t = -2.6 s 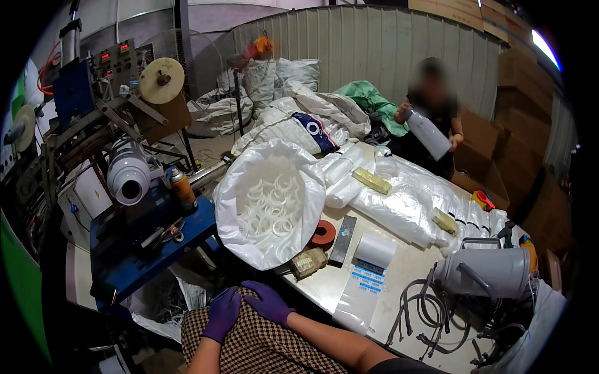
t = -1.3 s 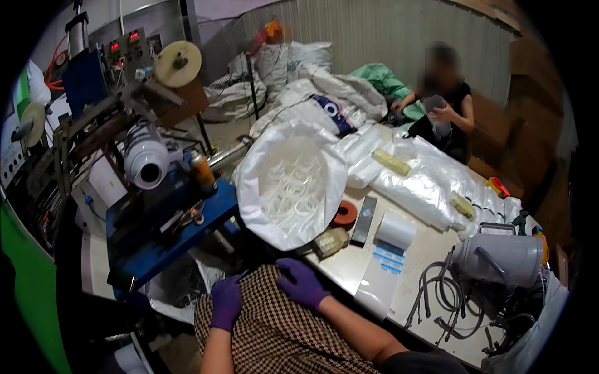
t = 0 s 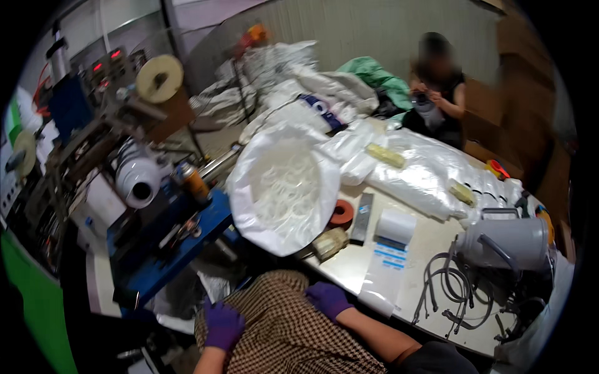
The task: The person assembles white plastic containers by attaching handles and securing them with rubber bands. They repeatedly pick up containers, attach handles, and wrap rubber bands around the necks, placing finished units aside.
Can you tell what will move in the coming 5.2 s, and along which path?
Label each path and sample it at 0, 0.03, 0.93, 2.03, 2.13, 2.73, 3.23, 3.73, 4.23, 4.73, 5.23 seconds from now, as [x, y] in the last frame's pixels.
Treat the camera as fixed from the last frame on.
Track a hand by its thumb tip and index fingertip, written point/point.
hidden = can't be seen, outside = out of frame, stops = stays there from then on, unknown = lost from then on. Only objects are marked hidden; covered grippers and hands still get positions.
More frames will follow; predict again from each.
left hand: [241, 316]/[235, 316] [246, 317]/[239, 317] [221, 318]/[215, 309] [235, 317]/[233, 316] [233, 317]/[233, 318] [226, 312]/[228, 317] [225, 311]/[227, 315] [221, 311]/[224, 315] [222, 315]/[224, 320] stops
right hand: [308, 296]/[306, 291] [309, 296]/[307, 292] [307, 303]/[304, 298] [316, 301]/[316, 302] [314, 302]/[314, 302] [306, 301]/[307, 302] [303, 303]/[304, 305] stops

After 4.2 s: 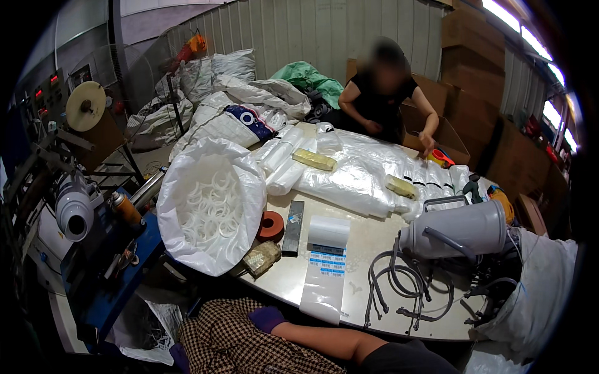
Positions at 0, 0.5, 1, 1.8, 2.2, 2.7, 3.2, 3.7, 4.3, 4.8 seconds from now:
bunch of gray plastic handles: [407, 285] [407, 285] [407, 285] [407, 285] [407, 285] [399, 249] stops
left hand: [179, 340]/[183, 344] [182, 342]/[186, 347] [181, 341]/[184, 346] [186, 343]/[189, 348] [184, 338]/[187, 343] [177, 338]/[181, 343] outside unknown
right hand: [254, 319]/[254, 319] [256, 319]/[253, 318] [255, 320]/[253, 319] [259, 321]/[256, 318] [334, 330]/[335, 312] [366, 268]/[371, 250] [280, 303]/[271, 288] [190, 362]/[181, 340] outside [235, 317]/[228, 302]

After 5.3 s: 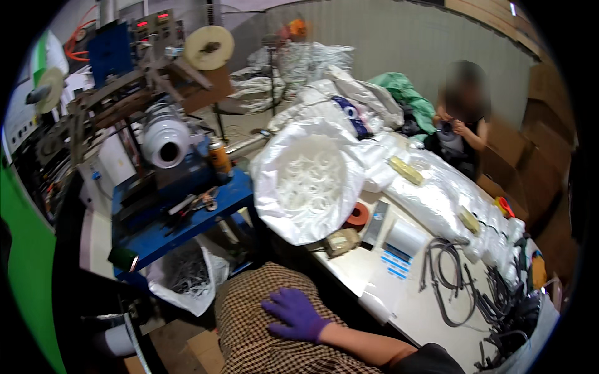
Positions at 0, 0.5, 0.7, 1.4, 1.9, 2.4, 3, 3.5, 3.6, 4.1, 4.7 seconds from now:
white plastic thermos shell: outside [125, 365] [124, 353] [198, 315] [199, 289] [184, 295] [215, 308] [214, 304] [211, 303] [214, 301] [215, 298]
translucent white rubber ring: hidden hidden hidden hidden hidden hidden hidden [202, 329] [209, 319] [217, 318] [234, 321]
left hand: [118, 370]/[103, 367] [120, 361]/[105, 352] [139, 367]/[114, 350] [258, 331]/[247, 314] [235, 315]/[223, 298] [187, 316]/[158, 294] [231, 333]/[213, 313] [219, 322]/[208, 305] [225, 325]/[207, 304] [231, 322]/[216, 303] [242, 327]/[226, 309]
right hand: [274, 325]/[267, 302] [275, 322]/[267, 302] [281, 318]/[272, 302] [260, 347]/[252, 335] [244, 338]/[234, 327] [312, 210]/[313, 207] [304, 207]/[304, 205] [222, 345]/[212, 334] [221, 338]/[214, 331] [219, 325]/[215, 322] [255, 337]/[242, 327]

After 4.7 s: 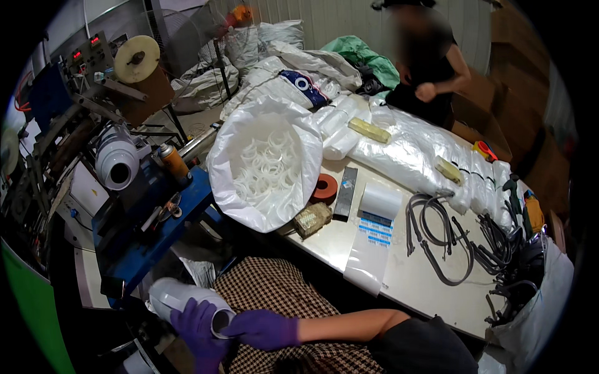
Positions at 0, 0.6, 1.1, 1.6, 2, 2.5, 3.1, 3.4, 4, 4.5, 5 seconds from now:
white plastic thermos shell: [117, 158] [117, 158] [117, 158] [117, 158] [117, 158] [200, 273] [244, 303] [244, 303] [207, 289] [243, 312] [253, 310]
white plastic thermos shell: [190, 307] [236, 299] [233, 303] [204, 314] [182, 312] [99, 278] [106, 153] [88, 184] stops
gray curved plastic handle: hidden hidden hidden hidden hidden hidden hidden hidden [425, 210] [445, 185] [266, 152]
small blue sticker: hidden [375, 232] [221, 258] [225, 246] hidden hidden hidden hidden hidden hidden hidden
left hand: [231, 327]/[210, 313] [269, 362]/[280, 351] [276, 354]/[298, 347] [261, 363]/[250, 343] outside/[179, 355] [124, 342]/[103, 329] [139, 170]/[141, 161] [201, 257]/[221, 229] [245, 330]/[250, 318] [172, 259]/[174, 255] [199, 251]/[209, 241]
right hand: [245, 336]/[230, 328] [375, 244]/[379, 239] [228, 251]/[231, 252] [224, 245]/[229, 238] [159, 219]/[155, 192] [277, 322]/[276, 313] [324, 321]/[313, 323] [273, 209]/[274, 181] [425, 201]/[421, 191] [470, 182]/[471, 175] [311, 213]/[301, 188]

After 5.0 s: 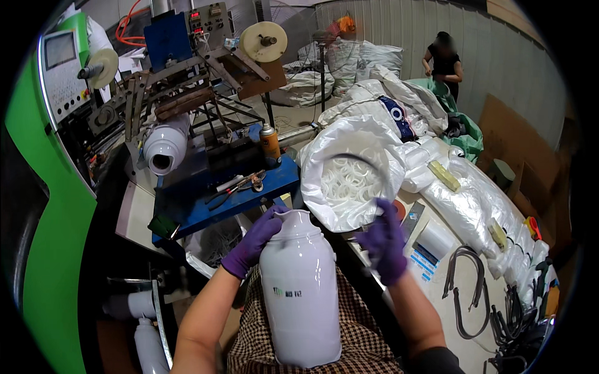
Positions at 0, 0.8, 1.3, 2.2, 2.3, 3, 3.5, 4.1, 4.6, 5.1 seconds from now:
white plastic thermos shell: [299, 292] [273, 296] [274, 295] [253, 296] [253, 295] [247, 284] [501, 164] [504, 188] [504, 225] [504, 225]
white plastic thermos shell: [150, 348] [150, 348] [150, 348] [150, 348] [150, 348] [150, 348] [150, 348] [151, 357] [161, 306] [196, 283]
gray curved plastic handle: [365, 164] [234, 184] [243, 176] [260, 179] [261, 179] [261, 179] [502, 174] hidden hidden [458, 238]
left hand: [282, 223]/[291, 219] [255, 236]/[272, 228] [266, 233]/[278, 226] [243, 225]/[260, 217] [244, 225]/[261, 219] [256, 224]/[264, 212] [171, 323]/[180, 325] outside [157, 362]/[150, 353] [256, 327]/[215, 288]
right hand: [384, 226]/[382, 203] [286, 212]/[287, 228] [295, 222]/[298, 222] [334, 210]/[314, 229] [335, 209]/[316, 230] [284, 245]/[277, 220] [492, 224]/[486, 213] [405, 220]/[405, 207] [255, 287]/[253, 263] [240, 320]/[238, 278]

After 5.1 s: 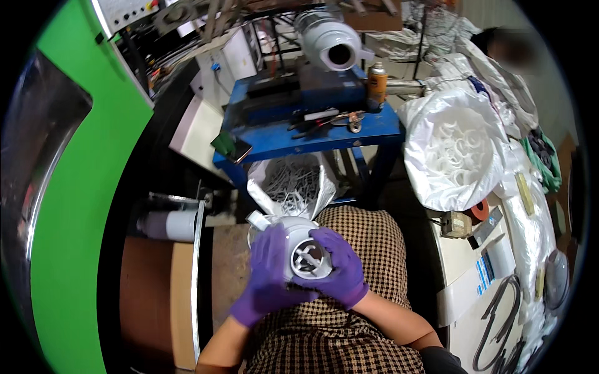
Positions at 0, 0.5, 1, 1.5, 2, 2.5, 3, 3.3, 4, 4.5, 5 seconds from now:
white plastic thermos shell: [293, 247] [289, 242] [304, 221] [316, 222] [282, 192] [284, 226] [297, 229] [312, 225] [333, 219] [358, 218] [368, 243]
translucent white rubber ring: hidden hidden hidden hidden hidden [464, 153] [396, 268] [396, 248] [329, 243] hidden hidden
left hand: [314, 289]/[282, 234] [337, 288]/[334, 256] [338, 280]/[355, 265] [341, 272]/[349, 252] [280, 212]/[249, 185] [296, 253]/[270, 221] [323, 254]/[310, 215] [333, 252]/[329, 213] [342, 257]/[343, 227] [333, 296]/[343, 285] [329, 320]/[350, 320]
right hand: [299, 278]/[317, 230] [324, 295]/[325, 277] [337, 294]/[333, 281] [330, 285]/[328, 272] [438, 171]/[440, 171] [460, 146]/[464, 148] [397, 284]/[398, 277] [385, 258]/[393, 257] [335, 256]/[333, 249] [406, 293]/[411, 278] [474, 294]/[478, 292]

